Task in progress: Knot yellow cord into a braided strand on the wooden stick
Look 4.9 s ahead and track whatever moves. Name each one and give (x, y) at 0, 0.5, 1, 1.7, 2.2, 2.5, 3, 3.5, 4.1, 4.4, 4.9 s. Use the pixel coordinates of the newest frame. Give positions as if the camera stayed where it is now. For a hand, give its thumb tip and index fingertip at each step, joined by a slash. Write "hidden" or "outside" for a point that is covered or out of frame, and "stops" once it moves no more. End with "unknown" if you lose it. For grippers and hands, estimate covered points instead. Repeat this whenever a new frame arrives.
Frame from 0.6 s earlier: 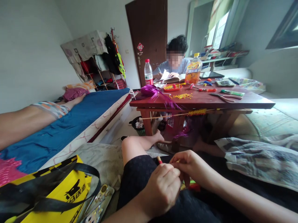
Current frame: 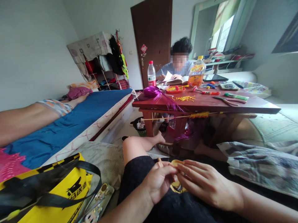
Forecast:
thin yellow cord strand: (177, 168) (179, 169) (179, 165) (181, 169) (178, 163) (180, 169) (180, 163) (184, 171) (181, 168) (182, 169) (179, 170)
left hand: (179, 170)/(176, 171) (176, 175)/(184, 182) (181, 177)/(186, 181) (180, 176)/(186, 181) (182, 168)/(181, 174) (186, 174)/(185, 179) (181, 170)/(181, 174) (183, 179)/(188, 181) (183, 172)/(186, 179) (181, 176)/(185, 182) (178, 177)/(184, 181)
right hand: (192, 184)/(178, 178) (177, 165)/(179, 172) (177, 160)/(178, 166) (176, 163)/(179, 172) (190, 176)/(179, 174) (187, 171)/(183, 178) (188, 170)/(180, 171) (176, 158)/(180, 167) (183, 163)/(181, 172) (178, 160)/(182, 168) (174, 164)/(179, 174)

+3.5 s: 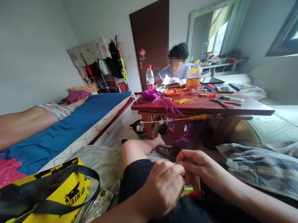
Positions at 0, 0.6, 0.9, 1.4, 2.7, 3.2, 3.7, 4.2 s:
thin yellow cord strand: (182, 174) (179, 171) (180, 172) (177, 174) (180, 176) (179, 177) (178, 179) (177, 180)
left hand: (182, 183)/(187, 185) (182, 176)/(184, 182) (179, 179)/(184, 185) (176, 181)/(183, 184) (173, 173)/(176, 181) unknown
right hand: (174, 161)/(178, 170) (181, 166)/(180, 175) (176, 163)/(180, 172) (172, 167)/(178, 177) (188, 169)/(176, 158) unknown

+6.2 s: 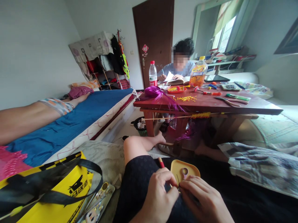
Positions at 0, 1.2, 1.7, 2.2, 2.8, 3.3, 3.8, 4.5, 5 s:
thin yellow cord strand: (179, 185) (179, 185) (178, 188) (176, 188) (177, 187) (179, 180) (179, 177) (182, 185) (179, 187)
left hand: (175, 188)/(176, 191) (180, 185)/(177, 187) (176, 185)/(175, 185) (172, 174)/(174, 184) (175, 179)/(177, 192) (178, 201)/(183, 206) (187, 184)/(190, 194) (190, 194)/(188, 194) (179, 178)/(176, 185)
right hand: (186, 186)/(179, 190) (186, 184)/(179, 184) (186, 188)/(177, 187) (185, 189)/(175, 191) (178, 188)/(177, 192) (181, 179)/(179, 182) (181, 178)/(179, 182) (186, 183)/(185, 189) (185, 189)/(178, 187)

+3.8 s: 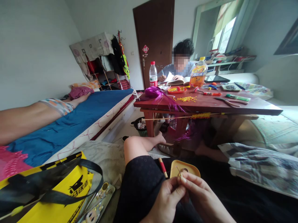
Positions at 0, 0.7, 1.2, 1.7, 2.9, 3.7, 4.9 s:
thin yellow cord strand: (180, 177) (183, 185) (180, 187) (181, 187) (180, 188) (179, 187) (168, 174)
left hand: (187, 183)/(191, 193) (191, 194)/(188, 194) (180, 178)/(176, 185) (179, 188)/(180, 201) (182, 185)/(174, 193) (178, 179)/(177, 195) (166, 166)/(163, 179)
right hand: (181, 178)/(180, 181) (186, 183)/(186, 188) (185, 188)/(178, 187) (188, 185)/(182, 186) (193, 200)/(177, 191) (179, 189)/(183, 195) (188, 174)/(189, 178)

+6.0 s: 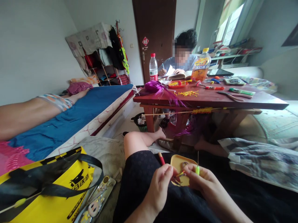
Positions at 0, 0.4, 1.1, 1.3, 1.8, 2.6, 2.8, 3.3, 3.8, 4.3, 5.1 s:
thin yellow cord strand: (179, 175) (181, 177) (173, 170) (173, 168) (181, 178) (182, 185) (182, 186) (181, 184) (180, 185) (181, 179) (182, 183)
green-handled needle tool: (197, 169) (193, 176) (191, 184) (191, 184) (188, 178) (193, 189) (193, 184) (191, 187) (189, 190) (186, 185) (185, 187)
left hand: (174, 166)/(179, 179) (183, 172)/(185, 183) (170, 169)/(172, 180) (170, 168)/(172, 179) (183, 178)/(184, 193) (181, 179)/(179, 192) (180, 179)/(178, 191) (181, 182)/(182, 194) (183, 185)/(179, 191) (181, 185)/(179, 198) (179, 188)/(181, 202)
right hand: (186, 168)/(183, 176) (183, 174)/(181, 177) (194, 191)/(185, 181) (194, 189)/(185, 181) (185, 179)/(179, 178) (186, 179)/(185, 188) (183, 187)/(183, 189) (180, 189)/(181, 190) (182, 189)/(179, 192) (181, 186)/(179, 184) (179, 186)/(177, 192)

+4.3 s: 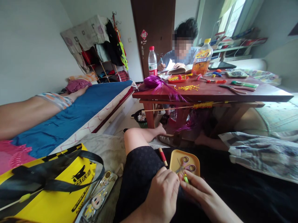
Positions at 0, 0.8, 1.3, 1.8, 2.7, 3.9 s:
thin yellow cord strand: (180, 173) (181, 177) (179, 181) (183, 181) (182, 176) (181, 174)
green-handled needle tool: (185, 178) (184, 180) (185, 193) (186, 182) (186, 181) (189, 178)
left hand: (180, 179)/(178, 191) (178, 181)/(181, 195) (183, 179)/(179, 186) (179, 186)/(180, 194) (179, 183)/(181, 195) (180, 172)/(184, 184)
right hand: (180, 180)/(178, 178) (178, 180)/(176, 185) (190, 186)/(177, 186) (180, 185)/(186, 194) (180, 183)/(178, 185) (185, 182)/(179, 176)

